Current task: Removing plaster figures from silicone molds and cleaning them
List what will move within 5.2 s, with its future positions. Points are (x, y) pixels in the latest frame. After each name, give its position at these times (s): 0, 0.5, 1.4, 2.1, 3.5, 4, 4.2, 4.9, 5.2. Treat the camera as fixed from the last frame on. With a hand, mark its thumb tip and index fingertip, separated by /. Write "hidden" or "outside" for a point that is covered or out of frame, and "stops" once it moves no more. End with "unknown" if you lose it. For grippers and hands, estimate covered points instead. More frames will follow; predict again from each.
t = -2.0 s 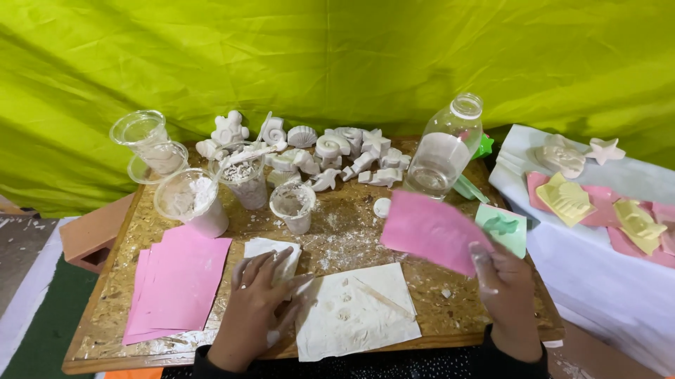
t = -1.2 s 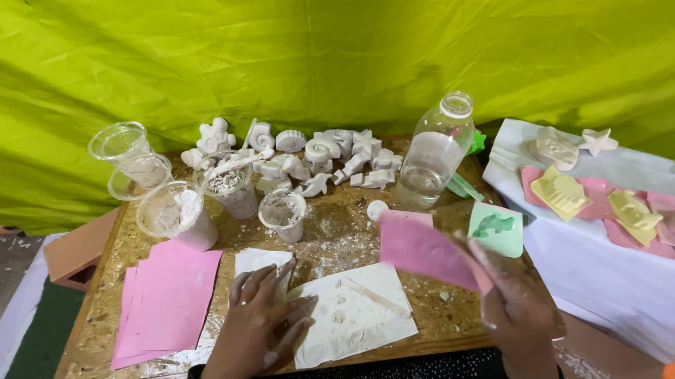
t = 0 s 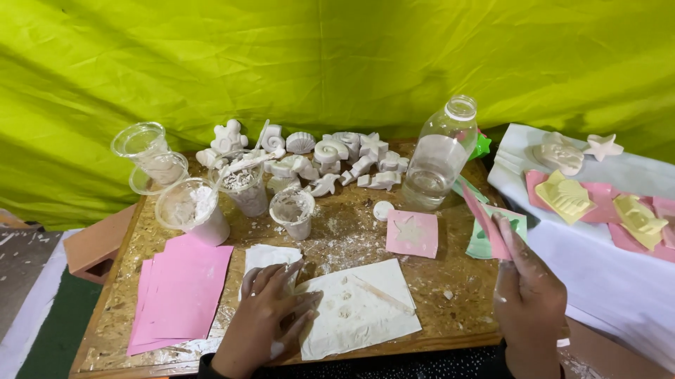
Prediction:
pink paper sheet: (485, 223) (418, 283) (404, 260) (395, 309) (474, 204) (386, 320) (464, 214) (429, 244) (402, 283)
right hand: (511, 259)/(504, 221) (475, 304)/(470, 269) (458, 280)/(440, 257) (432, 306)/(404, 285) (507, 254)/(512, 222) (436, 305)/(420, 279) (503, 253)/(499, 235) (473, 277)/(466, 254) (459, 290)/(450, 269)

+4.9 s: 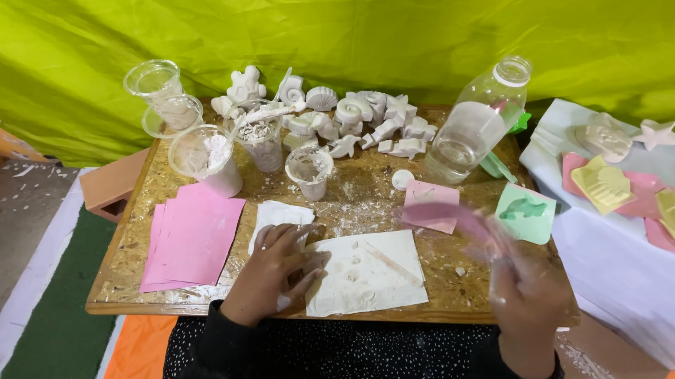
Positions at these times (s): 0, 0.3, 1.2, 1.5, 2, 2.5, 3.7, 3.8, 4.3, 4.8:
pink paper sheet: (454, 219) (418, 255) (438, 251) (404, 316) (464, 196) (461, 196) (437, 301) (479, 202) (453, 223) (501, 187)
right hand: (496, 258)/(493, 234) (479, 269)/(473, 247) (493, 265)/(496, 244) (445, 325)/(439, 286) (516, 230)/(515, 210) (502, 236)/(494, 211) (480, 314)/(460, 278) (513, 237)/(526, 210) (501, 259)/(488, 241) (534, 226)/(542, 197)

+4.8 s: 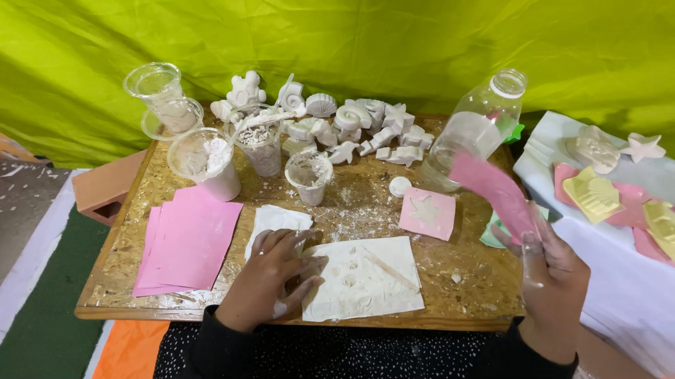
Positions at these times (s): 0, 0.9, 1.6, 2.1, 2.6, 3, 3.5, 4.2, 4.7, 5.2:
pink paper sheet: (496, 195) (455, 226) (412, 284) stops
plaster-stained pink paper sheet: hidden hidden outside outside outside outside outside outside outside (399, 264)
left hand: (320, 279)/(325, 265) (321, 279)/(328, 262) (323, 279)/(331, 261) (276, 287)/(288, 275) (281, 275)/(293, 256) (295, 262)/(306, 249) (300, 267)/(310, 253) (311, 266)/(315, 260) (301, 271)/(310, 255) (289, 263)/(297, 240)
right hand: (527, 234)/(535, 205) (490, 243)/(482, 226) (504, 266)/(493, 267) outside (670, 264)/outside outside outside outside outside (429, 260)/(423, 252)

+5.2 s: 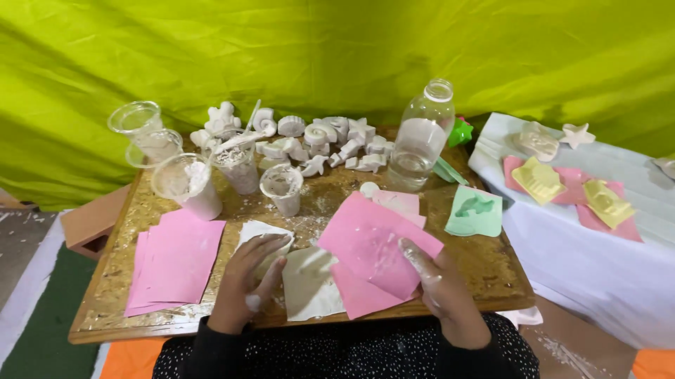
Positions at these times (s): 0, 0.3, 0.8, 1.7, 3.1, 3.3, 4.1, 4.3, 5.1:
plaster-stained pink paper sheet: (378, 242) (329, 259) (341, 243) (455, 243) stops
pink silicone fish mold: hidden hidden (283, 249) (306, 240) (320, 252) (319, 252) (307, 227) (309, 226) (307, 244)
white plaster fish figure: hidden hidden hidden (319, 241) (336, 253) (337, 253) (324, 231) (328, 232) (329, 250)
left hand: (283, 261)/(288, 240) (284, 270)/(309, 234) (299, 247)/(308, 235) (290, 239)/(291, 236) (306, 252)/(303, 247) (307, 249)/(304, 246) (296, 239)/(300, 234) (319, 258)/(311, 227) (311, 245)/(314, 240)
right hand: (405, 242)/(400, 238) (359, 255)/(353, 244) (377, 235)/(366, 238) (477, 230)/(503, 211) (358, 237)/(364, 244) (357, 234)/(358, 239) (353, 239)/(350, 234) (355, 236)/(356, 243) (351, 242)/(347, 244)

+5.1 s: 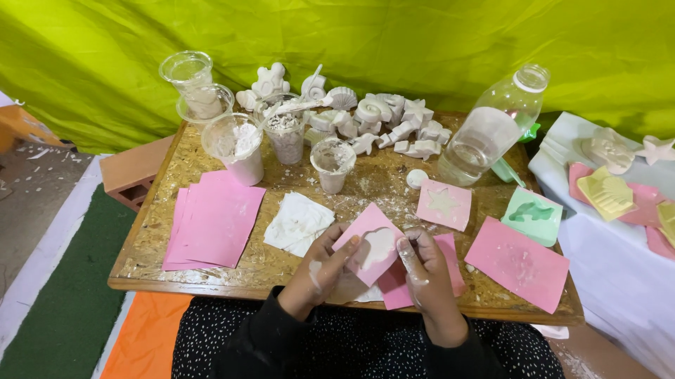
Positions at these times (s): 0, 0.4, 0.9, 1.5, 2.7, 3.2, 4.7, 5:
pink silicone fish mold: (370, 243) (378, 250) (376, 252) (373, 253) (371, 244) (378, 251) (361, 235) (363, 230)
white plaster fish figure: (376, 247) (382, 252) (381, 252) (384, 250) (372, 245) (377, 250) (363, 232) (372, 242)
left hand: (359, 240)/(361, 235) (359, 242)/(356, 250) (358, 242)/(350, 249) (359, 243)/(351, 249) (366, 247)/(351, 241) (373, 247)/(367, 240) (354, 235)/(353, 226) (367, 250)/(358, 238)
right hand: (400, 243)/(395, 245) (408, 238)/(400, 243) (405, 238)/(401, 239) (406, 234)/(400, 239) (396, 245)/(400, 242) (411, 234)/(410, 239) (389, 254)/(399, 228) (371, 270)/(394, 231)

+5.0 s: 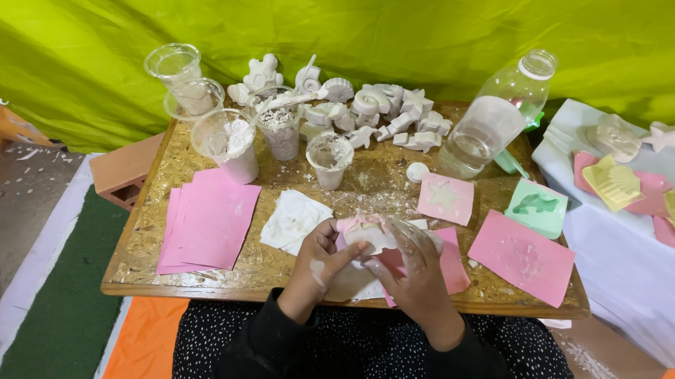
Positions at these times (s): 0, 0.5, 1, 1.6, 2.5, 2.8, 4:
pink silicone fish mold: (360, 226) (357, 231) (348, 225) (338, 229) (387, 257) (373, 257) (521, 148)
white plaster fish figure: (369, 239) (376, 246) (395, 231) (383, 241) stops
left hand: (364, 247)/(354, 235) (344, 228)/(352, 234) (341, 234)/(335, 231) (336, 233)/(326, 223) (373, 267)/(361, 261) (362, 256)/(339, 251) (383, 263)/(374, 225)
right hand: (370, 267)/(392, 227) (382, 265)/(394, 236) (396, 249)/(413, 221) (378, 263)/(391, 238) (410, 260)/(421, 252) (392, 267)/(400, 253) (538, 166)/(537, 136)

